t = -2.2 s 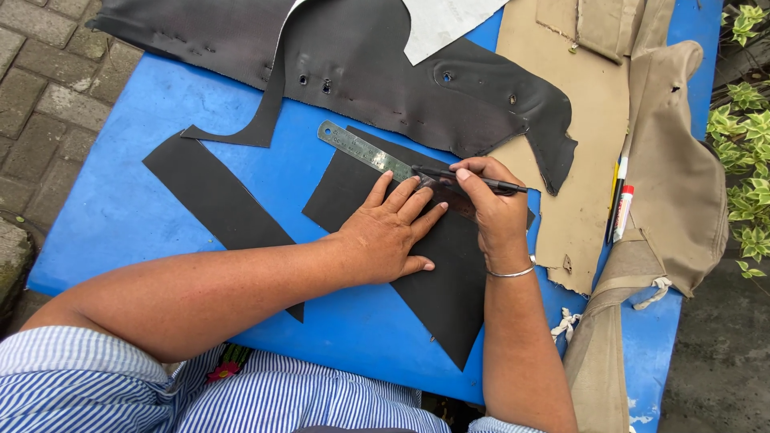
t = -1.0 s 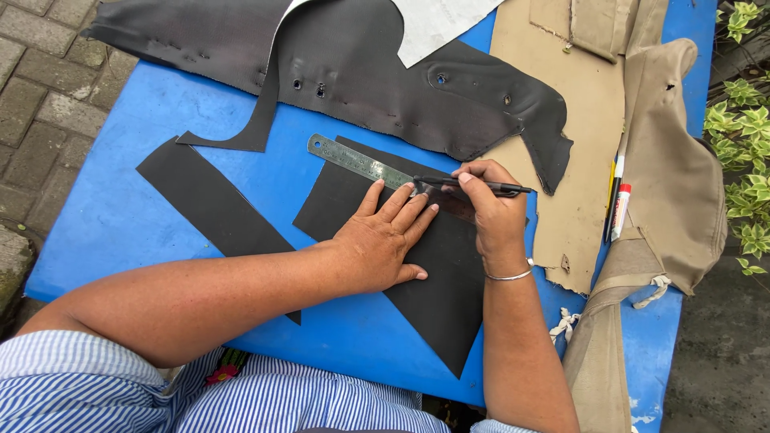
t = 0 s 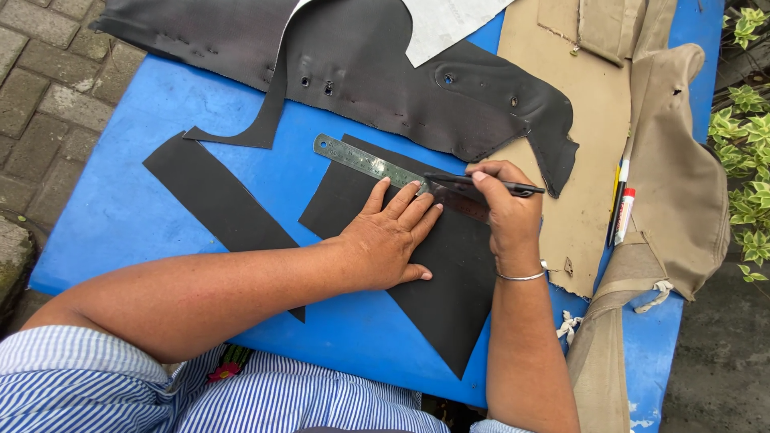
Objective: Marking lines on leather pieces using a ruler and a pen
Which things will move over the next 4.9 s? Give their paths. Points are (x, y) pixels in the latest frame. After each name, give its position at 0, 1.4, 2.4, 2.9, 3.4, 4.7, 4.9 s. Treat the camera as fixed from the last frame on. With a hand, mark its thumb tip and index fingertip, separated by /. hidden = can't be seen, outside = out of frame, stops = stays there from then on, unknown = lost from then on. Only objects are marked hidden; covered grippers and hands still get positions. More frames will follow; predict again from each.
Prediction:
black pen: (485, 183) (506, 188) (480, 186) (493, 190) (518, 185) (488, 189) (491, 189)
right hand: (474, 173)/(470, 168) (496, 179)/(485, 176) (459, 179)/(456, 171) (475, 183)/(471, 179) (499, 178)/(494, 175) (470, 182)/(465, 178) (471, 181)/(466, 177)

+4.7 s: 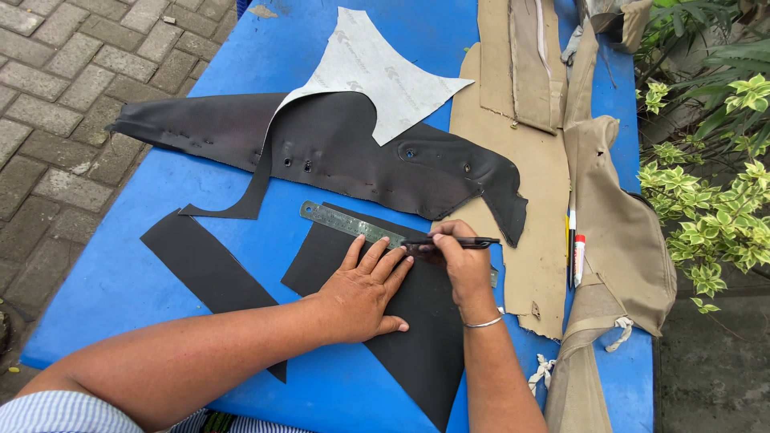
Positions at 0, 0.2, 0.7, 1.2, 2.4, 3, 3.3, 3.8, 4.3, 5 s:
black pen: (450, 242) (452, 242) (465, 240) (448, 243) (481, 241) (465, 240) (485, 239) (470, 240) (457, 240) (473, 239)
right hand: (434, 237)/(430, 233) (434, 236)/(430, 232) (451, 233)/(447, 229) (429, 236)/(426, 230) (464, 236)/(459, 235) (450, 233)/(445, 233) (470, 233)/(465, 233) (455, 231)/(449, 231) (445, 234)/(439, 232) (458, 231)/(452, 231)

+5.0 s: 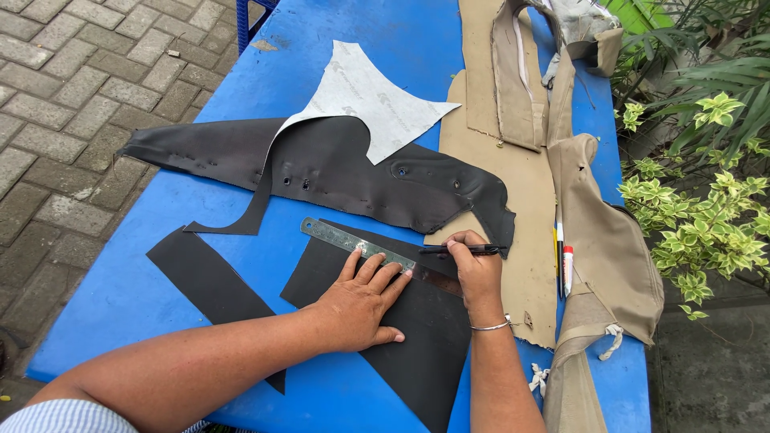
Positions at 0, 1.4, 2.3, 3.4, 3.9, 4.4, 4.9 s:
black pen: (464, 249) (448, 250) (435, 252) (415, 262) (443, 259) (368, 245) (398, 255)
left hand: (404, 337)/(406, 276) (406, 337)/(408, 273) (405, 339)/(405, 282) (406, 343)/(406, 283) (404, 342)/(403, 286) stops
right hand: (449, 242)/(444, 242) (438, 245)/(430, 248) (418, 249)/(415, 242) (398, 258)/(393, 251) (429, 255)/(425, 255) (357, 245)/(359, 246) (393, 260)/(404, 256)

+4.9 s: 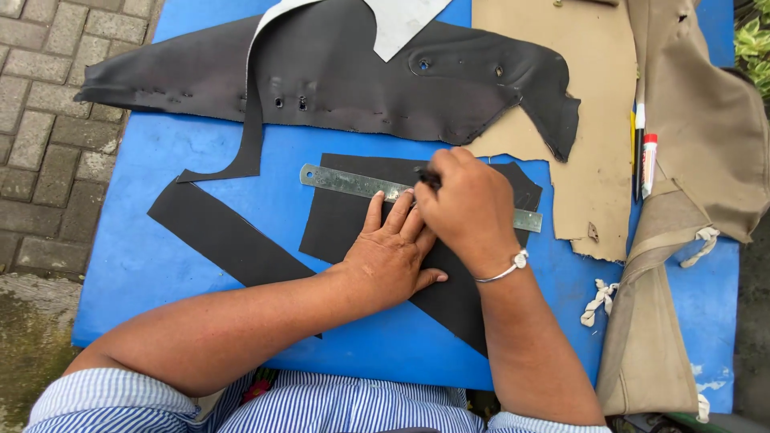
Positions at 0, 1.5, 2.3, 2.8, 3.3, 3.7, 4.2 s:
black pen: (427, 178) (465, 158) (414, 189) (417, 182) (425, 174) (440, 164) (445, 162)
steel ruler: (419, 197) (426, 205) (425, 212) (425, 212) (425, 218) (426, 218) (423, 224)
left hand: (446, 278)/(439, 217) (448, 276)/(444, 221) (449, 283)/(436, 236) (450, 291)/(440, 234) (448, 291)/(444, 237) (444, 288)/(446, 235) (440, 292)/(442, 241)
right hand: (421, 184)/(435, 178) (460, 165)/(471, 178) (399, 186)/(402, 188) (405, 183)/(413, 188) (418, 181)/(426, 190) (436, 177)/(446, 185) (441, 175)/(450, 188)

